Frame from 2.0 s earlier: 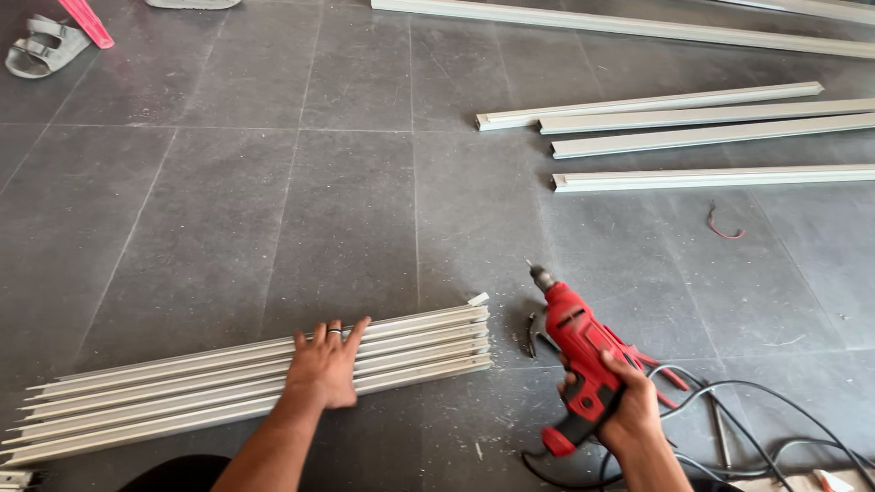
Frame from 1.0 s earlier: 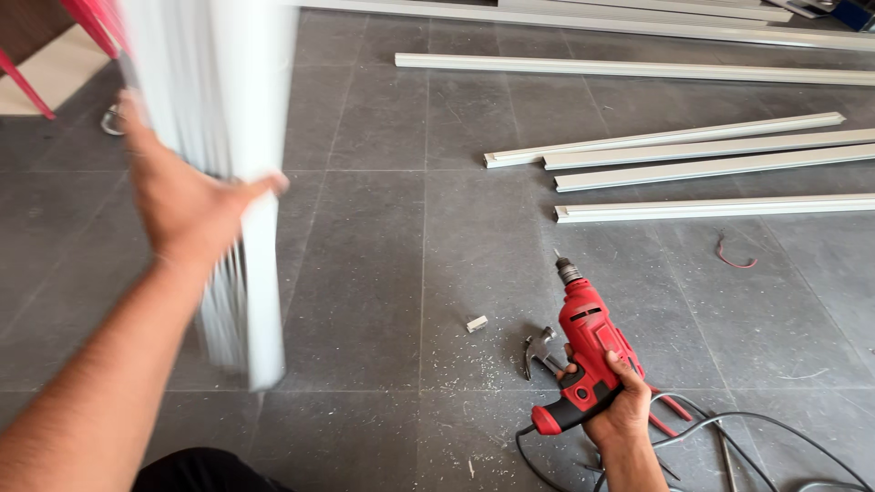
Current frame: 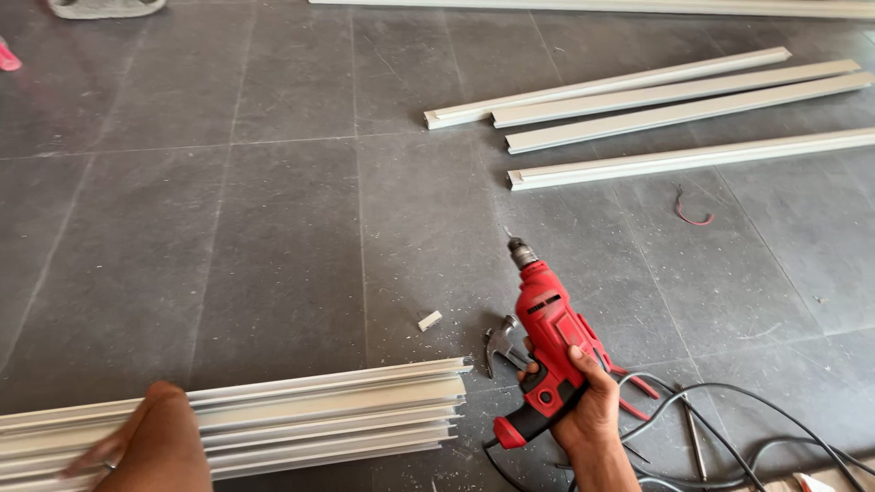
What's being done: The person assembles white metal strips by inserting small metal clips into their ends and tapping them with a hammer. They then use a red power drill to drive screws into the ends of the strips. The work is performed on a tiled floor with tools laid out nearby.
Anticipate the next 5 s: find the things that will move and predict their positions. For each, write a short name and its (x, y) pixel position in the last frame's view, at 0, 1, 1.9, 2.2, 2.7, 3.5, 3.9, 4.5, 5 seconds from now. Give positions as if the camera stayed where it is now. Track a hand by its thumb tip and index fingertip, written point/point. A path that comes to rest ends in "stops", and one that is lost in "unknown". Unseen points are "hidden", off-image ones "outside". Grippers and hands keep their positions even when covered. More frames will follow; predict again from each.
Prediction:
red power drill: (554, 335) (546, 343) (545, 342) (546, 341) (546, 343) (555, 410) (540, 417) (496, 415) (469, 410)
left hand: (193, 363)/(152, 391) (368, 409)/(354, 360) (372, 427)/(365, 390) (360, 435)/(353, 410) (350, 472)/(356, 361) (388, 454)/(368, 352) (386, 445)/(371, 350) stops
right hand: (573, 349)/(549, 332) (565, 354)/(543, 335) (564, 353)/(542, 334) (564, 353)/(543, 333) (564, 354)/(542, 333) (560, 456)/(538, 367) (546, 459)/(530, 375) (483, 468)/(482, 382) (496, 454)/(462, 387)

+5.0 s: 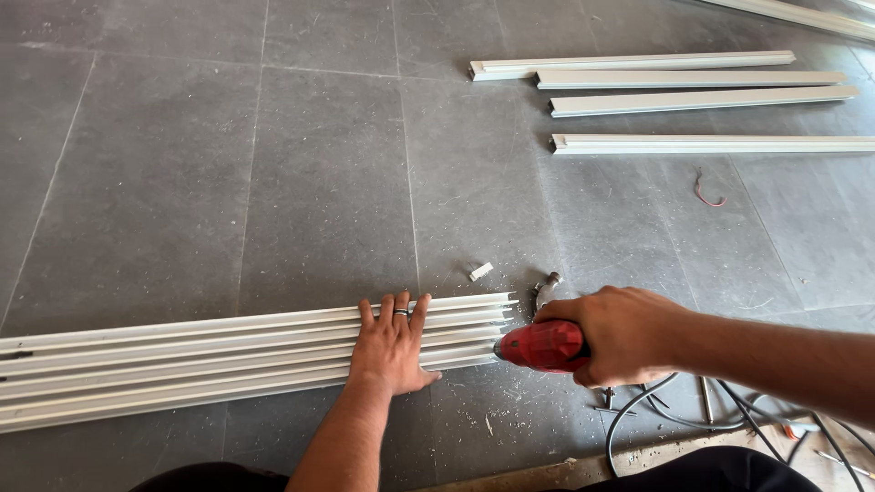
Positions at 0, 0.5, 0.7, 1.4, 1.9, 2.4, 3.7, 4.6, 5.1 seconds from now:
red power drill: (554, 347) (548, 346) (580, 326) (587, 323) (557, 326) (546, 320) (586, 293) (576, 284) (559, 292)
right hand: (588, 384)/(541, 328) (596, 368)/(528, 330) (617, 362)/(562, 301) (605, 357)/(567, 294) (597, 354)/(542, 306) (579, 334)/(513, 305) (611, 326)/(565, 267) (603, 317)/(554, 263) (602, 311)/(544, 270)

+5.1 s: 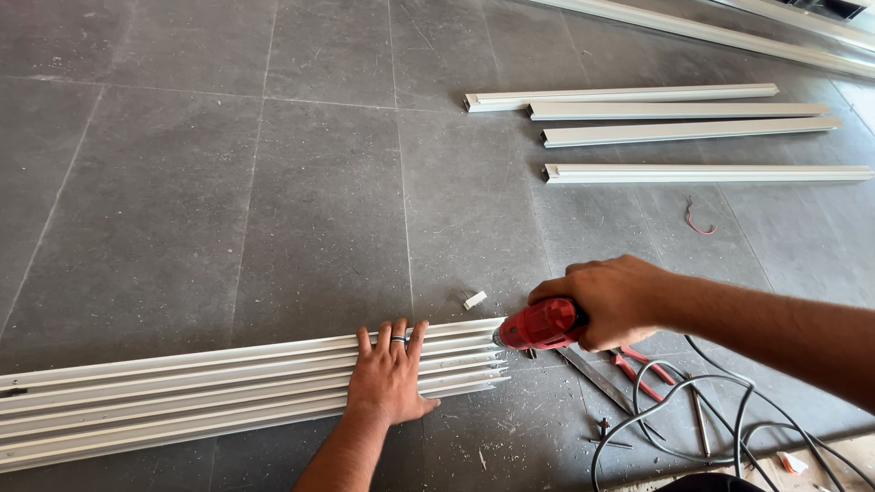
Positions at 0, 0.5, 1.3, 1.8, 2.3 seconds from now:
right hand: (593, 344)/(535, 301) (586, 335)/(521, 307) (578, 333)/(518, 304) (570, 334)/(515, 309) (593, 340)/(534, 291)

